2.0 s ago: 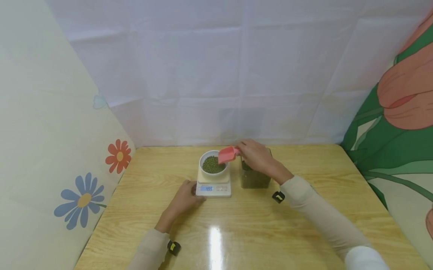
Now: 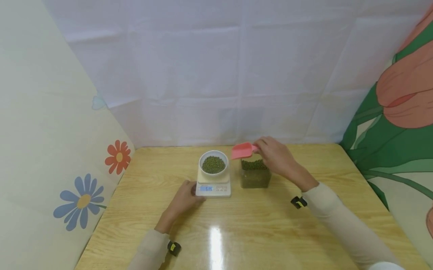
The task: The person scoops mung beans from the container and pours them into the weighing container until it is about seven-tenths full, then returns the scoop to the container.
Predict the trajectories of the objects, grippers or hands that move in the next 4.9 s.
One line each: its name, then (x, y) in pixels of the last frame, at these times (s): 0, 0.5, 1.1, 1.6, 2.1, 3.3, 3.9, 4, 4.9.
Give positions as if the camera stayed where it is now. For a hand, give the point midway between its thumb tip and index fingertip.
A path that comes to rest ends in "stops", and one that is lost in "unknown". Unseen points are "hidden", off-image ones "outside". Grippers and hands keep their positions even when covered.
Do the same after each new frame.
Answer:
pink plastic scoop: (243, 150) (251, 148) (259, 150) (261, 153) (261, 156) (259, 159) (257, 161) stops
right hand: (256, 150) (264, 148) (271, 150) (274, 153) (274, 155) (269, 158) (267, 160) (267, 160) (263, 161)

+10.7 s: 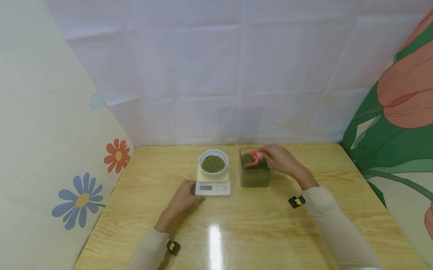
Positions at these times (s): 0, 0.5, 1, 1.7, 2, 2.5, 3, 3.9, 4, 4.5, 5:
pink plastic scoop: (254, 157) (254, 156) (256, 155) (257, 153) (257, 153) (255, 148) (245, 148) (233, 149) (233, 149) (228, 151) (227, 152)
right hand: (261, 156) (264, 155) (267, 154) (270, 152) (271, 151) (268, 148) (259, 148) (245, 148) (244, 148) (239, 149) (238, 150)

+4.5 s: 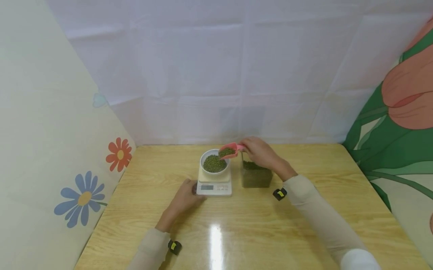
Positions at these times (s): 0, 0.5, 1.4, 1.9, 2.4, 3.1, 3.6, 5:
pink plastic scoop: (229, 151) (228, 152) (227, 152) (227, 152) (229, 152) (235, 151) (242, 150) (261, 157)
right hand: (241, 149) (240, 150) (236, 149) (236, 150) (239, 150) (248, 150) (255, 150) (271, 156)

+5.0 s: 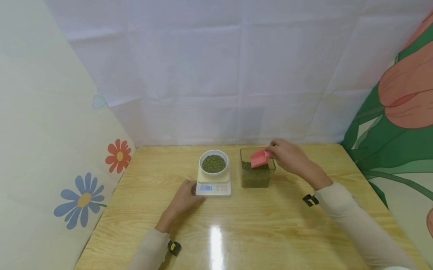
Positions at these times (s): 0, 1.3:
right hand: (269, 156) (260, 160)

